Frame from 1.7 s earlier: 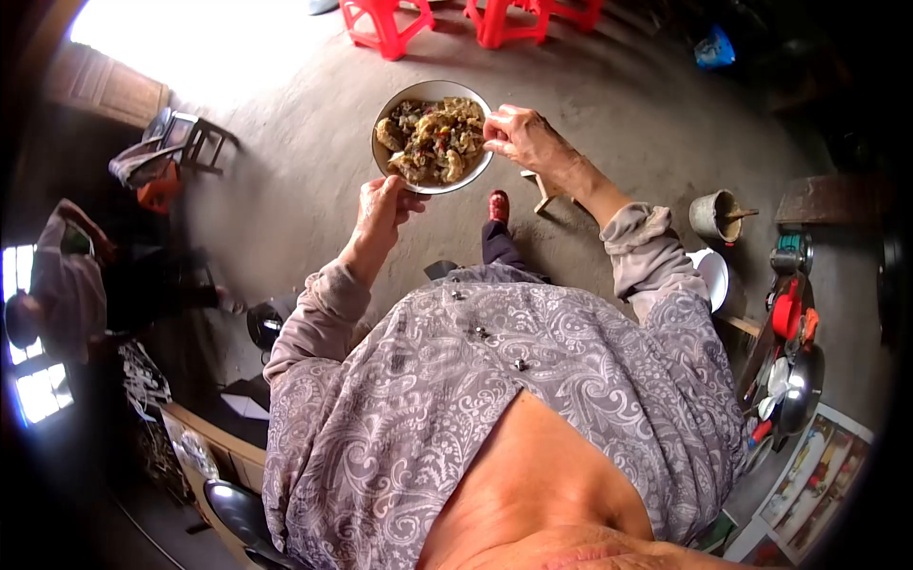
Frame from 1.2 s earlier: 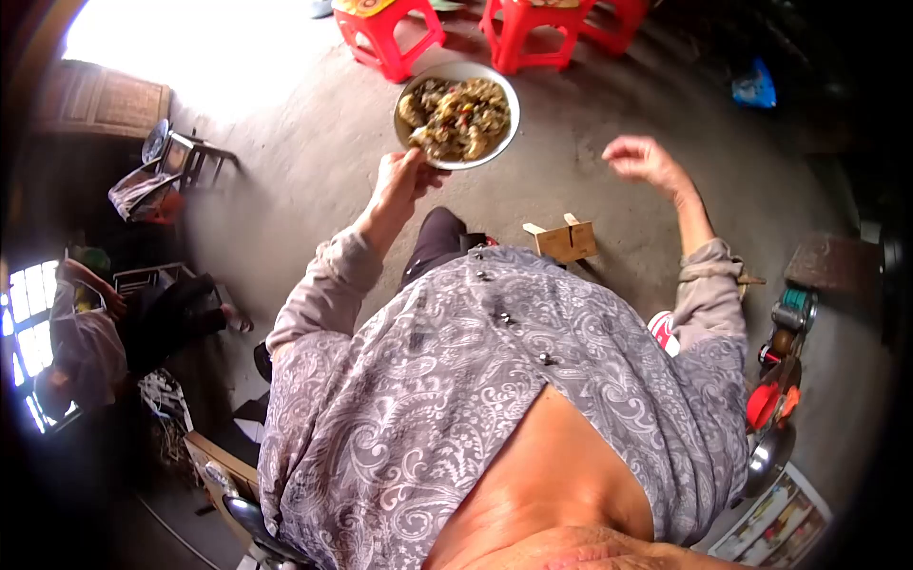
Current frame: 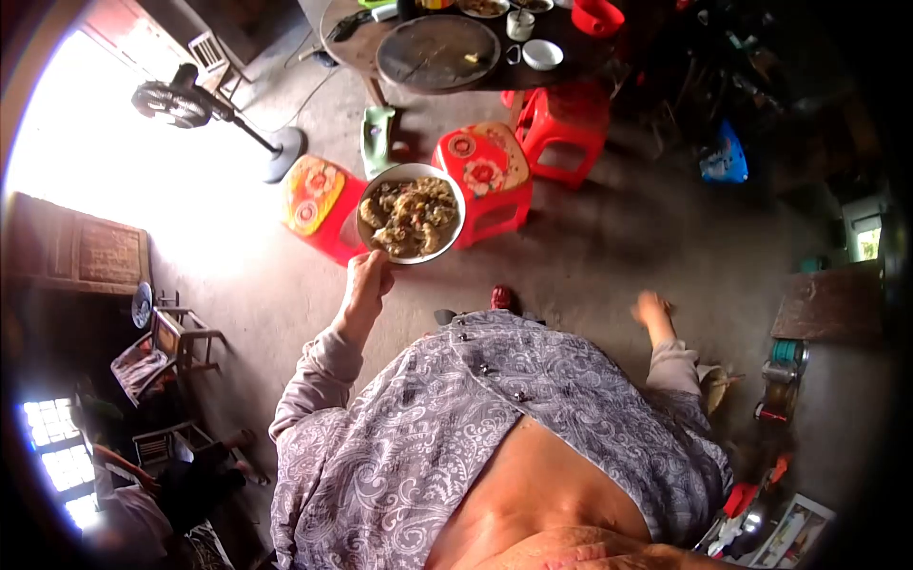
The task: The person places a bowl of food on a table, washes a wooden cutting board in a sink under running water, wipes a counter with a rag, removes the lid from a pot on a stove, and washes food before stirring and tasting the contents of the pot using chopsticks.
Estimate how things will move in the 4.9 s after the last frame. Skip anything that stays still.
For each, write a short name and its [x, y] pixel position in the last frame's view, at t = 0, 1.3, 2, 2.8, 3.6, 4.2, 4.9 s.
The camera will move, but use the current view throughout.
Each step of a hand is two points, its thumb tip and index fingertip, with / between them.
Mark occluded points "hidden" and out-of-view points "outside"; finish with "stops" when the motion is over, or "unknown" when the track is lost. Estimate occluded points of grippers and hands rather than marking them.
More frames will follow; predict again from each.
white bowl of stir-fried food: [411, 214] [513, 28] outside [552, 18] [563, 21] stops
small white mug: [521, 24] outside [537, 4] [594, 31] [598, 39] stops
round wooden cutting board: [438, 53] [438, 53] [438, 53] [438, 53] [442, 62] [462, 80] [471, 102]
small yellowish food scrap: [472, 58] [472, 58] [472, 58] [472, 58] [472, 58] [502, 72] hidden
left hand: [383, 252]/[391, 264] [497, 71]/[502, 75] [510, 23]/[516, 27] [540, 32]/[543, 39] [428, 95]/[432, 105] [437, 115]/[444, 118] [451, 153]/[451, 149]
right hand: [636, 307]/[640, 303] [520, 31]/[519, 6] [530, 32]/[521, 8] [592, 52]/[590, 27] [554, 46]/[544, 30] [505, 70]/[500, 66] [556, 86]/[550, 87]

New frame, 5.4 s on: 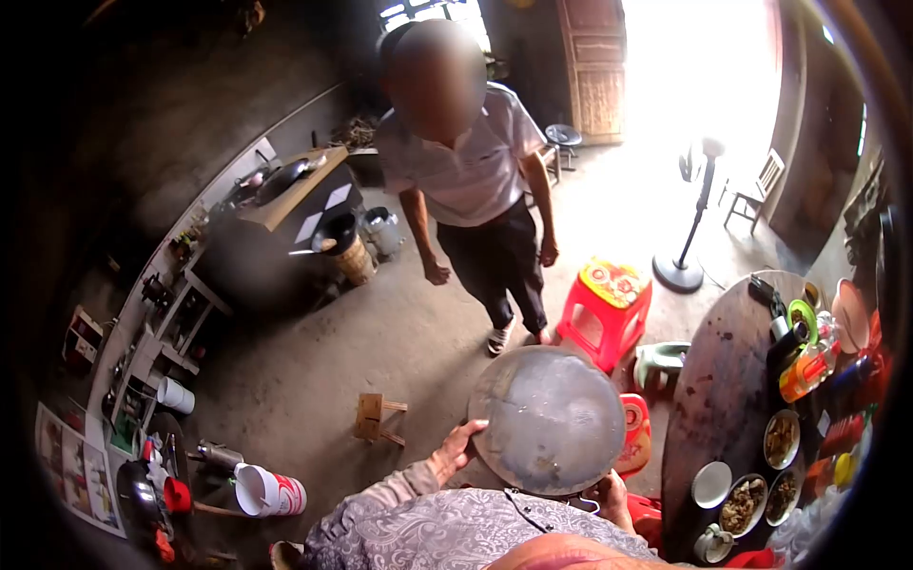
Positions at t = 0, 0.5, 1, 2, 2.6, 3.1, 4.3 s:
round wooden cutting board: [546, 420] [406, 412] [403, 376] [310, 335] [291, 350] [268, 340] [175, 332]
left hand: [485, 423]/[494, 421] [352, 435]/[365, 429] [354, 400]/[364, 393] [283, 359]/[291, 358] [282, 385]/[274, 378] [262, 359]/[252, 360] [172, 344]/[176, 344]
right hand: [601, 472]/[596, 471] [487, 415]/[478, 424] [474, 375]/[470, 381] [356, 323]/[356, 330] [334, 311]/[335, 320] [297, 302]/[301, 317] [177, 311]/[181, 317]

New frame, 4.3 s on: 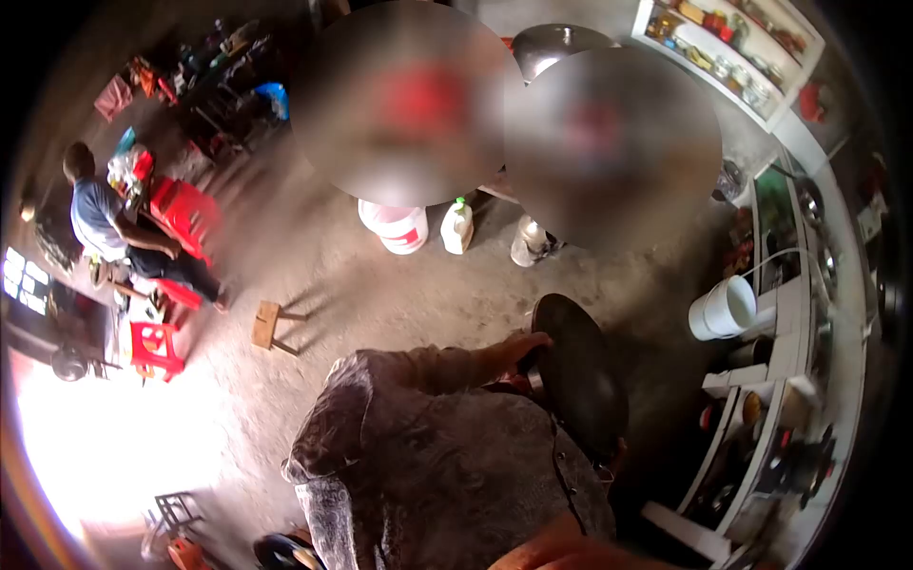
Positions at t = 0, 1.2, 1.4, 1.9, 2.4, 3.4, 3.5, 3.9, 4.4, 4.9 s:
round wooden cutting board: [581, 376] [738, 276] [763, 307] [767, 350] [778, 349] [770, 347] [772, 344] [783, 346] [779, 351] [772, 340]
left hand: [550, 338]/[554, 344] [792, 211]/[792, 218] [807, 236]/[810, 238] [814, 283]/[808, 287] [857, 307]/[862, 308] [801, 322]/[800, 328] [806, 319]/[806, 323] [835, 317]/[835, 326] [828, 313]/[829, 322] [808, 315]/[805, 318]
right hand: [623, 437]/[620, 423] [802, 297]/[792, 294] [815, 309]/[808, 307] [816, 341]/[809, 342] [825, 323]/[821, 333] [828, 324]/[822, 335] [830, 321]/[823, 332] [832, 327]/[823, 341] [824, 332]/[816, 337] [824, 319]/[820, 325]

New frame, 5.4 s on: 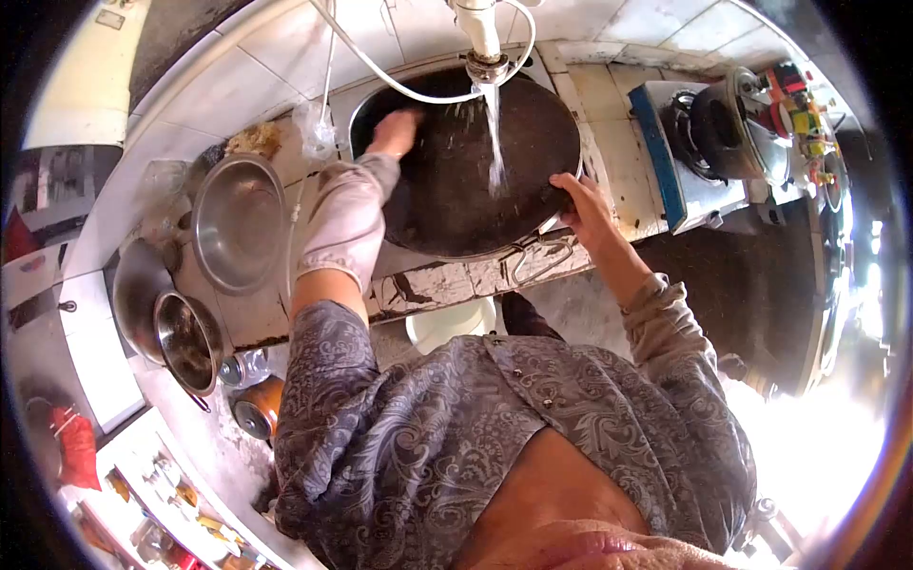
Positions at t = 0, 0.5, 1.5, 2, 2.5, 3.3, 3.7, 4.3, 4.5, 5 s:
yellowish dishcloth: hidden hidden hidden hidden [467, 292] hidden hidden hidden hidden [535, 331]
white faucet handle: outside outside outside outside outside outside outside outside outside [531, 25]
left hand: [418, 117]/[422, 116] [408, 144]/[419, 139] [466, 89]/[470, 92] [516, 163]/[531, 147] [445, 279]/[457, 262] [422, 130]/[424, 130] [496, 183]/[503, 174] [511, 238]/[527, 234] [429, 143]/[436, 137] [516, 327]/[525, 319]
right hand: [556, 176]/[555, 178] [475, 187]/[468, 181] [531, 148]/[519, 148] [529, 148]/[519, 149] [452, 198]/[450, 201] [540, 230]/[544, 227] [508, 249]/[505, 247] [515, 201]/[504, 189] [537, 194]/[524, 181] [623, 165]/[611, 93]

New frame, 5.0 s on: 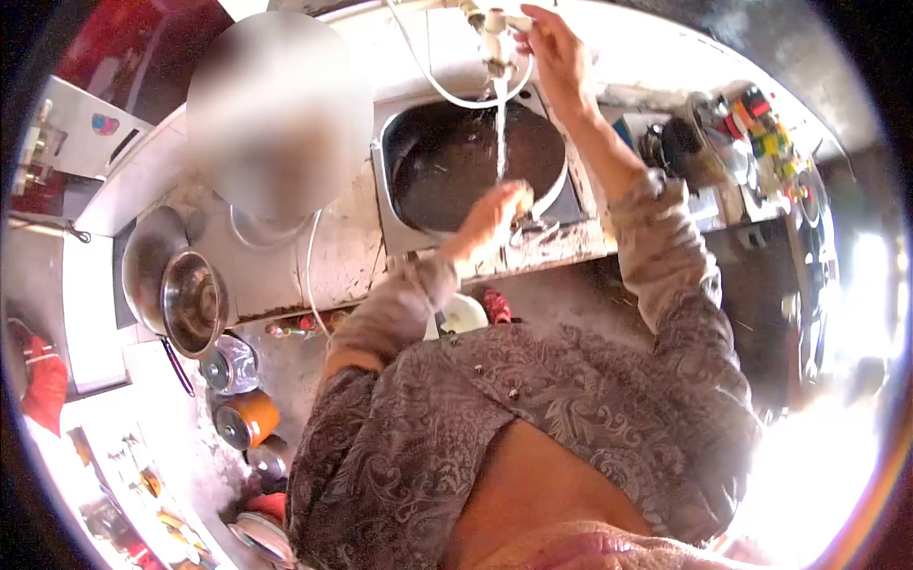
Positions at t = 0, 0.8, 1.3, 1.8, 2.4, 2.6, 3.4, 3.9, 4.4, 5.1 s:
round wooden cutting board: [478, 174] [509, 156] [520, 146] [449, 270] [570, 533] [595, 554] outside outside outside outside
small yellowish food scrap: hidden hidden hidden hidden hidden hidden hidden hidden [571, 555] [555, 567]
yellowish dishcloth: [524, 201] [545, 173] hidden hidden hidden hidden hidden hidden hidden hidden
left hand: [510, 210]/[517, 207] [607, 199]/[599, 196] [656, 102]/[649, 114] [588, 446]/[555, 452] outside outside outside [625, 560]/[625, 561] outside outside/[613, 566]
right hand: [537, 33]/[530, 16] [599, 193]/[588, 185] [611, 153]/[588, 145] [534, 359]/[526, 352] [571, 569]/[572, 567] outside outside outside outside outside

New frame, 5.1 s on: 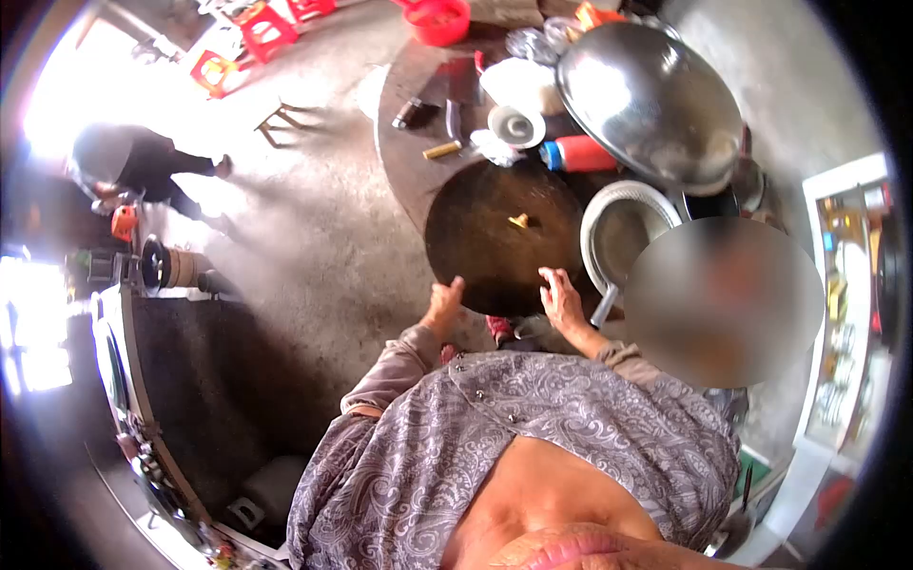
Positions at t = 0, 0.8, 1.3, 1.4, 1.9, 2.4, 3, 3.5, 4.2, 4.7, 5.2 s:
round wooden cutting board: [506, 238] [264, 320] hidden hidden hidden hidden hidden hidden hidden hidden hidden
pair of dark chopsticks: hidden hidden hidden [70, 328] [70, 328] [70, 328] [85, 327] [98, 316] [83, 297] [79, 295] [90, 309]
pink and grey rag: hidden hidden [101, 469] [101, 469] [101, 469] [101, 469] [101, 469] [90, 421] [56, 345] [77, 337] [79, 408]
left hand: [468, 288]/[453, 285] [202, 402]/[205, 398] [183, 434]/[186, 430] [190, 444]/[193, 439] [171, 442]/[174, 438] [141, 423]/[144, 419] [105, 412]/[105, 417] [113, 416]/[109, 417] [86, 311]/[81, 309] [92, 342]/[87, 334] [101, 412]/[98, 407]
right hand: [542, 290]/[542, 271] [260, 345]/[254, 333] [217, 356]/[218, 352] [223, 358]/[224, 354] [153, 334]/[156, 330] [136, 341]/[138, 337] [85, 338]/[81, 335] [94, 322]/[93, 318] [89, 293]/[89, 290] [75, 299]/[76, 297] [83, 315]/[84, 312]

